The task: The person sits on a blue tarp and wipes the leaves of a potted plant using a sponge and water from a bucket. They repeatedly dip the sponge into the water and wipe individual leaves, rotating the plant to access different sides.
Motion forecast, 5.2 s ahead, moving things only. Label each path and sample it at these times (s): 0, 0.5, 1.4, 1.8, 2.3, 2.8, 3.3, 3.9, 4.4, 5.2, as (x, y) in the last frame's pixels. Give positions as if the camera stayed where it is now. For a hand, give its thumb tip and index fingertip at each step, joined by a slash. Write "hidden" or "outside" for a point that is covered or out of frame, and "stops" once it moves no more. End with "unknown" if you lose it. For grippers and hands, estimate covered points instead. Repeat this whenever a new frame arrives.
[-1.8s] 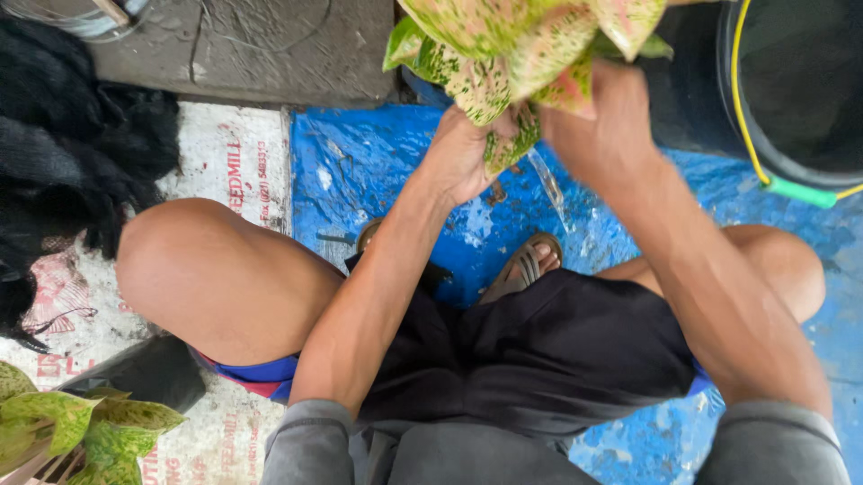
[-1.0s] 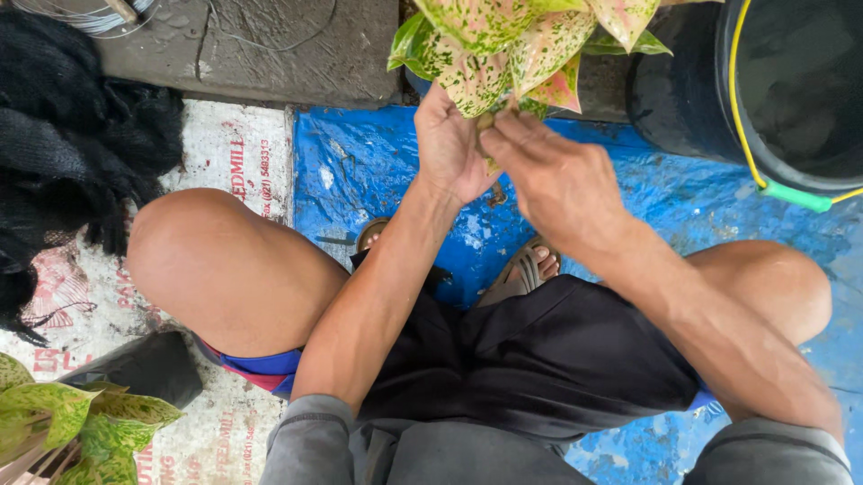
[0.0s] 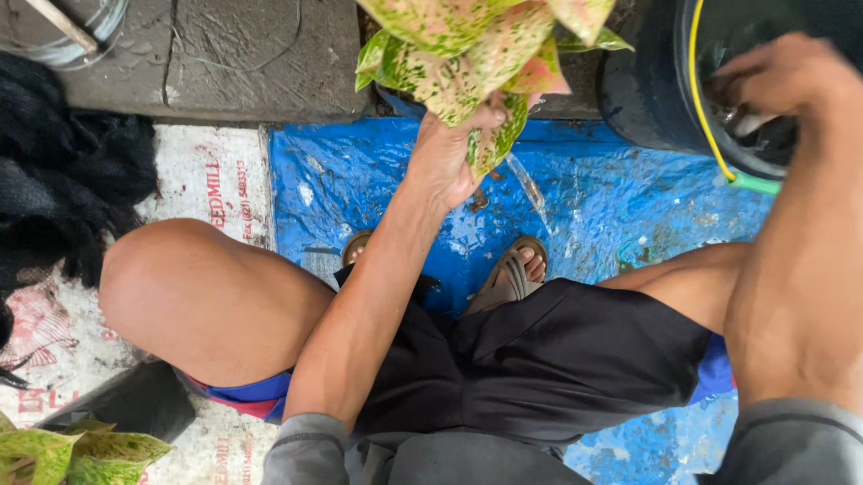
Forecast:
potted plant with pink and green speckled leaves: (479, 57) (477, 63) (474, 47) (474, 47) (481, 47) (470, 43) (482, 48) (471, 59) (466, 53) (461, 48)
yellow sponge: (728, 100) (511, 102) (468, 125) (452, 134) (560, 120) hidden hidden hidden (451, 163) (447, 160)
left hand: (503, 119)/(500, 71) (500, 124)/(493, 69) (424, 77)/(477, 49) (428, 80)/(470, 70) (481, 89)/(459, 60) (467, 100)/(456, 77) (462, 70)/(486, 79) (453, 91)/(478, 72) (437, 94)/(469, 78) (430, 85)/(462, 76)
right hand: (751, 82)/(729, 68) (551, 114)/(538, 89) (503, 110)/(476, 95) (486, 172)/(452, 141) (552, 85)/(555, 82) (525, 49)/(504, 28) (519, 44)/(524, 35) (500, 91)/(497, 88) (485, 164)/(466, 154) (469, 172)/(450, 150)

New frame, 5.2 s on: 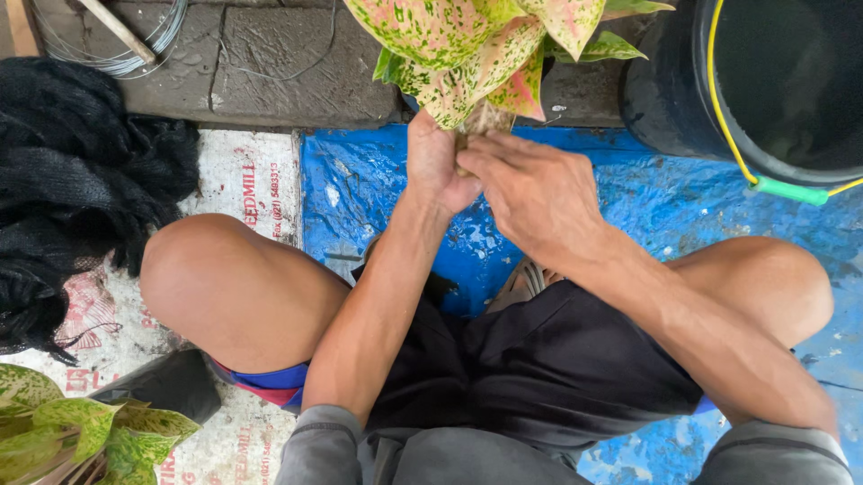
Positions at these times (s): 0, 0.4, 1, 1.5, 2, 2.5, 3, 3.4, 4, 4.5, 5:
potted plant with pink and green speckled leaves: (483, 57) (483, 56) (490, 43) (492, 43) (493, 27) (496, 39) (485, 30) (459, 13) (462, 19) (459, 23) (455, 14)
yellow sponge: (465, 162) (467, 165) (589, 152) (595, 124) (564, 113) (590, 101) (507, 139) (520, 91) (516, 101) hidden hidden
left hand: (452, 92)/(483, 83) (450, 90)/(476, 78) (504, 117)/(496, 94) (489, 51)/(486, 45) (504, 48)/(487, 0) outside outside/(438, 10) (461, 48)/(440, 24) (475, 90)/(457, 60) (468, 132)/(480, 108) (472, 131)/(488, 105)
right hand: (486, 173)/(467, 152) (487, 194)/(472, 172) (601, 151)/(589, 143) (601, 118)/(581, 106) (554, 56)/(576, 44) (588, 47)/(591, 46) (504, 90)/(495, 49) (513, 45)/(497, 21) (509, 52)/(504, 42) (505, 43)/(513, 20) (490, 58)/(511, 41)

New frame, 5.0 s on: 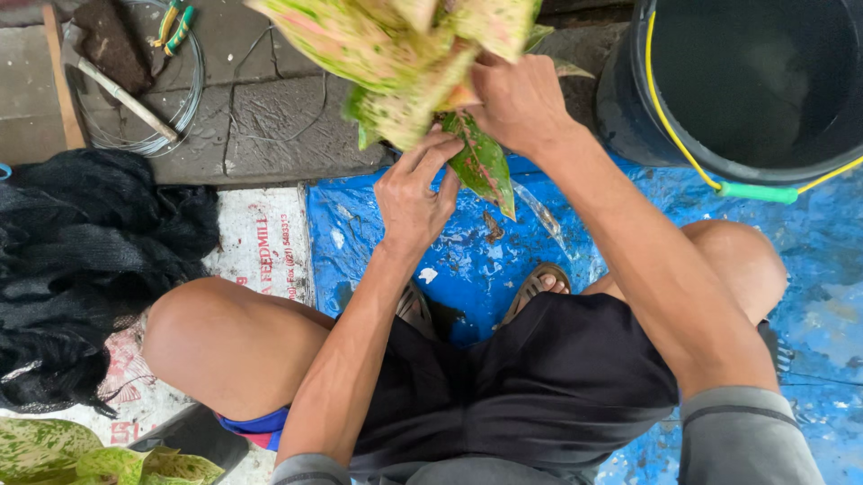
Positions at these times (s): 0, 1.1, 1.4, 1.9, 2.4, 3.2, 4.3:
potted plant with pink and green speckled leaves: (421, 70) (437, 72) (437, 67) (433, 74) (415, 62) (432, 78) (428, 52)
yellow sponge: hidden hidden hidden (537, 86) (511, 68) (532, 64) hidden
left hand: (449, 168)/(458, 145) (465, 177)/(475, 151) (476, 171)/(469, 134) (485, 107)/(465, 83) (480, 92)/(465, 85) (502, 125)/(509, 77) (436, 82)/(423, 38)
right hand: (461, 102)/(476, 84) (509, 72)/(498, 35) (490, 84)/(490, 54) (509, 29)/(517, 3) (481, 10)/(487, 9) (485, 8)/outside unknown

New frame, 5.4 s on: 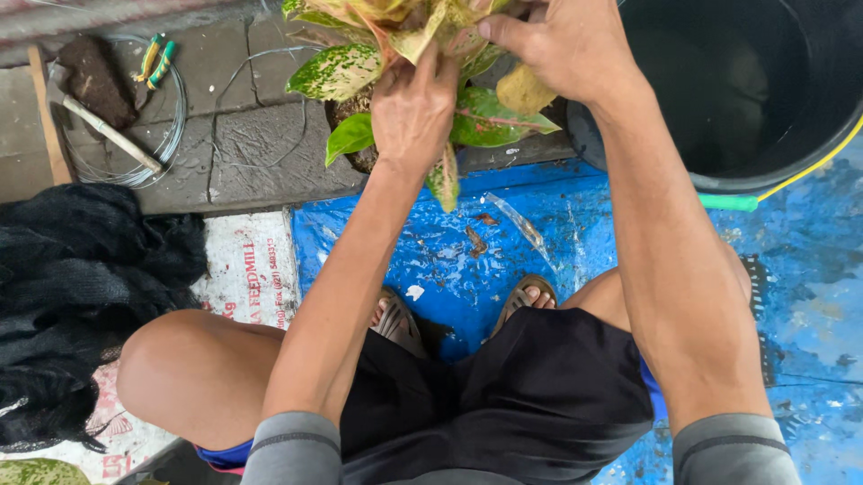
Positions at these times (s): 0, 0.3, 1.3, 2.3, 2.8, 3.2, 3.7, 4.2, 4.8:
potted plant with pink and green speckled leaves: (418, 61) (410, 62) (390, 55) (396, 62) (391, 62) (402, 78) (436, 76) (450, 87) (423, 102)
yellow sponge: (526, 89) (529, 87) (543, 157) (528, 145) (503, 165) (607, 206) (517, 165) (512, 213) (546, 238)
left hand: (436, 78)/(444, 55) (433, 72)/(433, 61) (410, 83)/(403, 81) (426, 116)/(409, 73) (421, 93)/(411, 67) (414, 171)/(418, 161) (375, 173)/(374, 154) (347, 121)/(362, 106) (361, 219)/(348, 197)
right hand: (490, 32)/(504, 15) (498, 32)/(503, 13) (521, 116)/(489, 95) (499, 88)/(493, 78) (476, 122)/(457, 107) (552, 172)/(541, 163) (477, 145)/(468, 119) (482, 180)/(477, 156) (500, 223)/(508, 213)

